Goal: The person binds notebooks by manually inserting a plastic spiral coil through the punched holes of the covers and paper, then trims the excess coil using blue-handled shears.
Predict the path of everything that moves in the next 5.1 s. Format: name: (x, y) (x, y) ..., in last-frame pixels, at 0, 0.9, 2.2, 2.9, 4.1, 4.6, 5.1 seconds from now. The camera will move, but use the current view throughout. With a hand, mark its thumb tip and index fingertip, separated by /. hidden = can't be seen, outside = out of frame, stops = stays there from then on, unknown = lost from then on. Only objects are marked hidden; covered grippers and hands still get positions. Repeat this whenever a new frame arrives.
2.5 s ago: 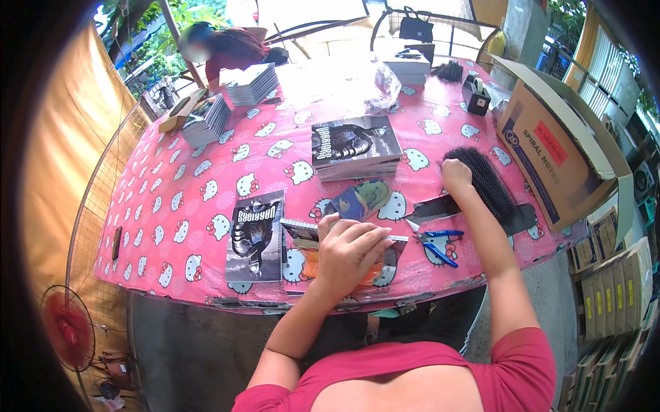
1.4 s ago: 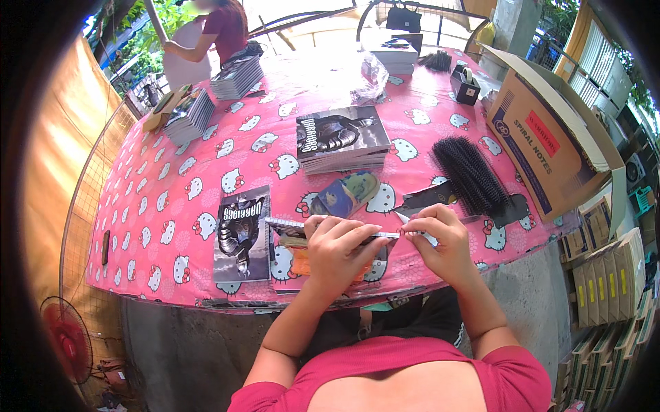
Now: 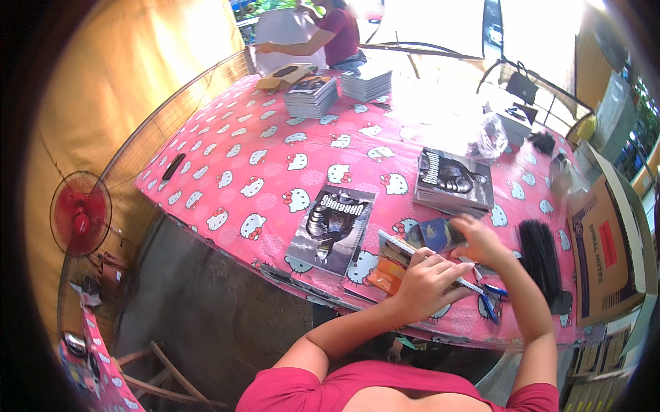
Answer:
blue-handled shears: (488, 296) (488, 296) (488, 296) hidden (451, 309) (446, 303) (486, 286)
blue camouflage slipper: (437, 236) (511, 262) (430, 225) (444, 239) (454, 245) stops
Warriors notebook: (425, 268) (436, 261) (435, 264) (436, 266) (414, 248) (417, 234) (328, 224)
black plastic spiral coil: (485, 294) (468, 277) (441, 258) (435, 259) (454, 254) (422, 230) (297, 218)
left hand: (465, 288)/(467, 271) (442, 267)/(433, 249) (390, 238)/(393, 224) (396, 232)/(396, 225) (426, 289)/(431, 281) (385, 258)/(371, 261) (296, 236)/(284, 237)
right hand: (455, 248)/(454, 223) (476, 264)/(481, 245) (443, 242)/(443, 221) (462, 251)/(470, 237) (440, 323)/(458, 294) (455, 307)/(449, 291) (481, 292)/(496, 280)

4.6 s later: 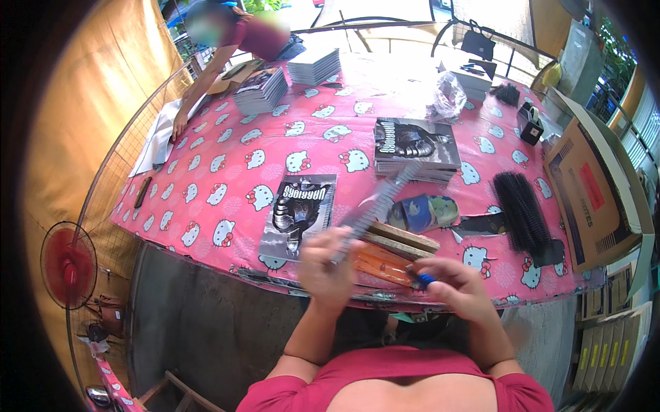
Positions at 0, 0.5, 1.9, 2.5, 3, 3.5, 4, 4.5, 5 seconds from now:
blue-handled shears: (422, 278) (468, 250) (470, 255) stops
Warriors notebook: (373, 211) (293, 217) (122, 257) (301, 218) stops
Warriors notebook: (416, 141) (416, 141) (416, 141) (416, 141) (419, 141) (438, 215) (400, 236) (401, 239) (408, 242)
black plastic spiral coil: (376, 206) (262, 218) (133, 211) (272, 212) (276, 211) (271, 214) stops
left hand: (347, 241)/(332, 248) (264, 236)/(253, 239) (147, 258)/(139, 227) (273, 229)/(269, 221) (294, 234)/(279, 217) (372, 209)/(368, 188) (371, 234)/(340, 201) (353, 213)/(344, 195) (401, 235)/(360, 200)
right hand: (434, 280)/(425, 263) (464, 256)/(478, 241) (470, 256)/(482, 241) (470, 239)/(486, 217) (452, 147)/(462, 150) (459, 244)/(468, 231) (430, 274)/(448, 243) (490, 205)/(501, 193) (499, 200)/(500, 196)

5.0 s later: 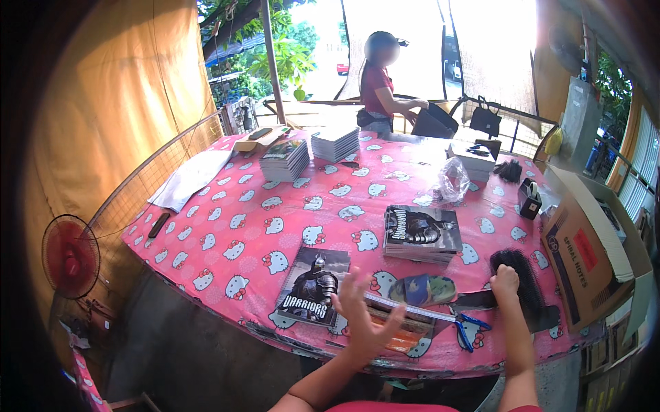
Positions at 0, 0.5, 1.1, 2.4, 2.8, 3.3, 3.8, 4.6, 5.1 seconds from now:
blue camouflage slipper: (424, 290) (424, 290) (424, 290) (424, 290) (429, 273) (443, 293) (439, 276) (394, 273) (406, 285)
Warriors notebook: (407, 314) (396, 307) (398, 309) (401, 316) (397, 314) (397, 310) (403, 309) (399, 310) (349, 297)
black plastic spiral coil: (502, 270) (477, 303) (480, 323) (475, 327) (467, 326) (458, 322) (439, 312) (412, 305) (365, 291)
left hand: (402, 308)/(370, 277) (432, 318)/(433, 306) (440, 320)/(432, 313) (438, 326)/(435, 314) (433, 324)/(425, 312) (422, 322)/(412, 302) (391, 308)/(378, 291) (361, 298)/(354, 278) (350, 322)/(332, 313)
right hand: (497, 276)/(499, 272) (464, 308)/(467, 295) (462, 324)/(460, 315) (459, 308)/(460, 293) (445, 288)/(452, 278) (448, 304)/(447, 290) (429, 299)/(422, 277) (402, 287)/(393, 266) (455, 332)/(468, 312)

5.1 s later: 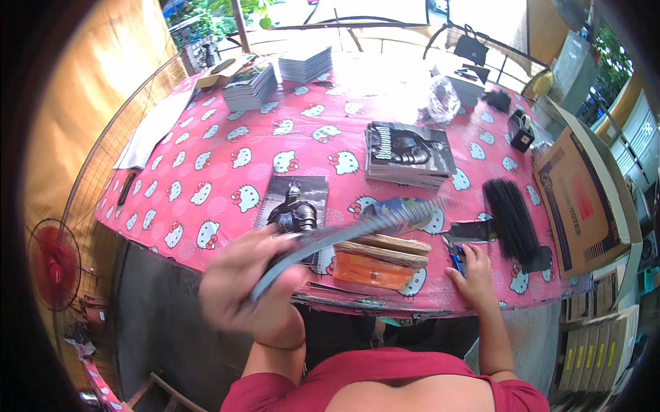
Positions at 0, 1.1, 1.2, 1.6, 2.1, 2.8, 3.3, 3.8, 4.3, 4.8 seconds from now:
blue-handled shears: (455, 257) (456, 251) (466, 254) (468, 268) stops
Warriors notebook: (335, 237) (350, 201) (296, 194) (284, 229) (294, 223) stops
Warriors notebook: (409, 148) (409, 148) (409, 148) (409, 148) (449, 159) (390, 248) (391, 242) (393, 243) (392, 244) (391, 254)
black plastic spiral coil: (356, 227) (351, 191) (292, 178) (308, 228) (328, 232) stops
black plastic spiral coil: hidden hidden hidden hidden hidden hidden (480, 211) (477, 261) (477, 263) (465, 273)
left hand: (339, 270)/(315, 262) (316, 220)/(307, 217) (236, 217)/(227, 212) (300, 161)/(292, 149) (332, 185)/(298, 150) (424, 265)/(428, 230) (431, 254)/(429, 246) (434, 255)/(432, 246) (430, 257)/(429, 246) (426, 269)/(429, 257)
right hand: (450, 267)/(464, 244) (453, 269)/(451, 254) (462, 265)/(467, 250) (461, 163)/(463, 164) (472, 188)/(482, 181) (453, 239)/(458, 232) (471, 219)/(465, 206) (461, 260)/(462, 250) (447, 261)/(453, 248) (422, 226)/(423, 208)

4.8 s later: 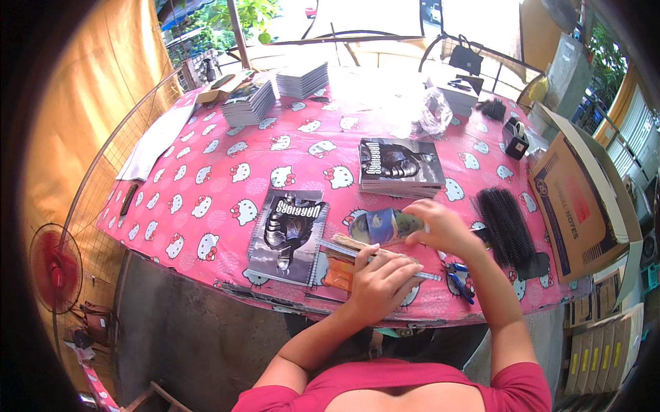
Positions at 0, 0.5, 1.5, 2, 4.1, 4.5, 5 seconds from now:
blue camouflage slipper: (387, 226) (438, 244) (403, 210) (390, 203) (385, 219) stops
Warriors notebook: (376, 265) (374, 259) (384, 259) (376, 255) (283, 234) stops
Warriors notebook: (400, 162) (400, 162) (400, 162) (400, 162) (400, 162) (428, 161) (402, 237)
black plastic spiral coil: (454, 281) (447, 272) (417, 257) (390, 249) (252, 229) (260, 227) (260, 227)
left hand: (415, 279)/(416, 267) (410, 270)/(400, 258) (360, 249)/(346, 230) (335, 238)/(323, 218) (246, 252)/(237, 256) (291, 228)/(279, 216) (350, 239)/(344, 221)
right hand: (411, 237)/(412, 219) (448, 253)/(449, 241) (408, 232)/(407, 212) (377, 225)/(375, 203) (447, 213)/(455, 206) (452, 168)/(463, 162) (429, 269)/(432, 252)

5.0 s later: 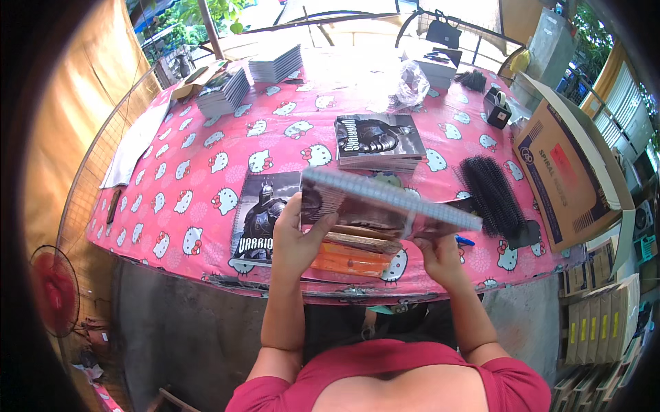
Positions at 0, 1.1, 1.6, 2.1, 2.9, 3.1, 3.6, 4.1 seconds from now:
blue camouflage slipper: (367, 193) (367, 193) (367, 193) (367, 193) (367, 193) (365, 186) (464, 209) (387, 203)
Warriors notebook: (384, 209) (364, 231) (366, 230) (362, 232) (358, 238) (362, 233) (362, 229) (369, 238)
black plastic spiral coil: hidden (465, 179) (454, 239) (454, 245) (446, 246) (446, 246) (427, 238) (408, 235)
left hand: (331, 216)/(323, 198) (409, 244)/(410, 204) (411, 238)/(411, 227) (403, 242)/(400, 228) (406, 248)/(401, 235) (400, 242)/(389, 227) (390, 240)/(379, 228) (354, 234)/(341, 217)
right hand: (417, 242)/(418, 224) (456, 185)/(451, 173) (438, 239)/(439, 227) (422, 240)/(426, 227) (391, 202)/(392, 176) (387, 202)/(392, 185) (435, 221)/(431, 194) (399, 216)/(396, 189)

